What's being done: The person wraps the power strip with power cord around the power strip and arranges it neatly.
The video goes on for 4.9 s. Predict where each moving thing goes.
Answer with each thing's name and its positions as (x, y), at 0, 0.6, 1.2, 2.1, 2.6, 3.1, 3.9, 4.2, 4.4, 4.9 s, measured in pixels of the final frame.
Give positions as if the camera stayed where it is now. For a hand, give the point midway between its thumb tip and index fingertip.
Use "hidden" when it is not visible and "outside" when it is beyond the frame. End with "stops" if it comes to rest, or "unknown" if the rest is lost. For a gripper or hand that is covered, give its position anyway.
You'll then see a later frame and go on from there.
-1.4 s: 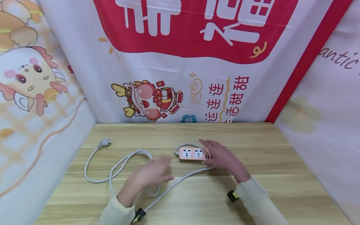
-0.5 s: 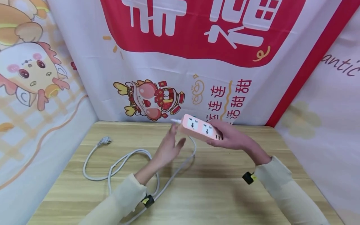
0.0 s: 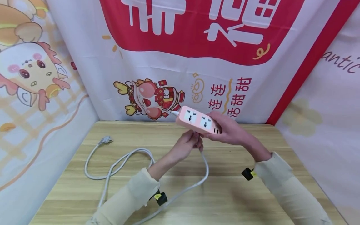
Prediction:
pink power strip with white cord: (198, 121) (196, 127) (195, 138) (192, 151) (203, 128) (207, 130) (190, 171) (194, 176) (197, 169) (202, 134)
left hand: (198, 134) (197, 150) (182, 151) (181, 144) (182, 154) (174, 154) (175, 153) (181, 158) (181, 155) (183, 162)
right hand: (201, 127) (198, 134) (198, 140) (193, 154) (207, 133) (211, 135) (194, 172) (197, 175) (198, 170) (206, 141)

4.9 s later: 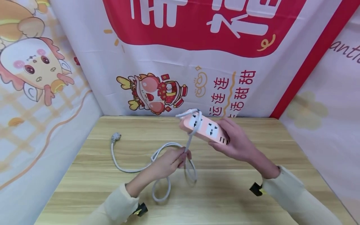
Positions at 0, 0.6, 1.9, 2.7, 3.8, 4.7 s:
pink power strip with white cord: (205, 128) (204, 129) (198, 166) (211, 122) (241, 92) (216, 114)
left hand: (186, 156) (176, 158) (184, 152) (186, 146) (179, 156) (184, 171)
right hand: (208, 135) (208, 134) (200, 167) (215, 129) (243, 103) (219, 120)

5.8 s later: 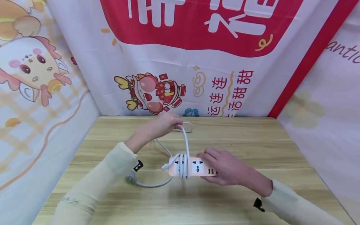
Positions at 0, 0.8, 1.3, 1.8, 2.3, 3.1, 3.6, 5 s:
pink power strip with white cord: (193, 166) (209, 114) (207, 119) (200, 137) (193, 157) (192, 170) (205, 136) (203, 127)
left hand: (179, 129) (190, 150) (189, 159) (184, 144) (187, 136) (186, 143) (189, 143) (174, 156)
right hand: (197, 166) (212, 120) (210, 122) (203, 140) (198, 159) (196, 168) (209, 138) (206, 130)

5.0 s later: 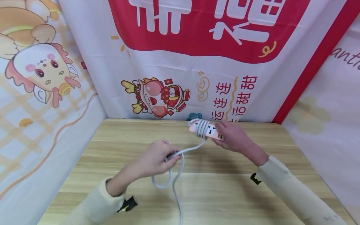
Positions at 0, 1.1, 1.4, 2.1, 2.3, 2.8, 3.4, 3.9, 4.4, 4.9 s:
pink power strip with white cord: (206, 130) (193, 175) (202, 152) (224, 108) (225, 106) (224, 112) (208, 133) (198, 162) (197, 179) (206, 171)
left hand: (178, 158) (183, 143) (186, 149) (184, 161) (184, 166) (182, 178) (184, 145) (181, 105) (186, 124) (174, 127)
right hand: (210, 133) (199, 174) (206, 154) (227, 114) (228, 112) (226, 117) (212, 136) (203, 162) (203, 177) (212, 169)

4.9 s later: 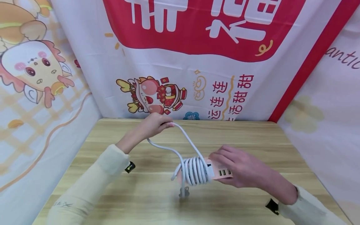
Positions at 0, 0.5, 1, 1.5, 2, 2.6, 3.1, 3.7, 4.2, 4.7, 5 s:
pink power strip with white cord: (202, 171) (198, 177) (200, 180) (202, 160) (218, 113) (205, 108) (195, 119) (186, 148) (191, 162) (204, 138) (199, 128)
left hand: (170, 127) (169, 116) (169, 109) (174, 123) (186, 145) (196, 153) (194, 155) (181, 117) (184, 127) (194, 150) (200, 162)
right hand: (209, 169) (203, 175) (205, 179) (208, 160) (223, 117) (209, 111) (198, 122) (191, 147) (200, 159) (216, 138) (211, 128)

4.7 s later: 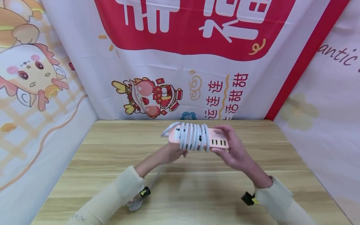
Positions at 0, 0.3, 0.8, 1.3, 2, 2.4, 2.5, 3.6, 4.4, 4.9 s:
pink power strip with white cord: (199, 137) (194, 128) (190, 131) (189, 136) (181, 166) (190, 150) (192, 141) (185, 148) (183, 166) (186, 163)
left hand: (189, 150) (195, 162) (187, 159) (181, 151) (184, 148) (191, 156) (197, 159) (184, 140) (186, 153) (190, 150)
right hand: (210, 138) (205, 127) (199, 131) (196, 137) (192, 161) (204, 147) (205, 140) (192, 146) (190, 161) (191, 160)

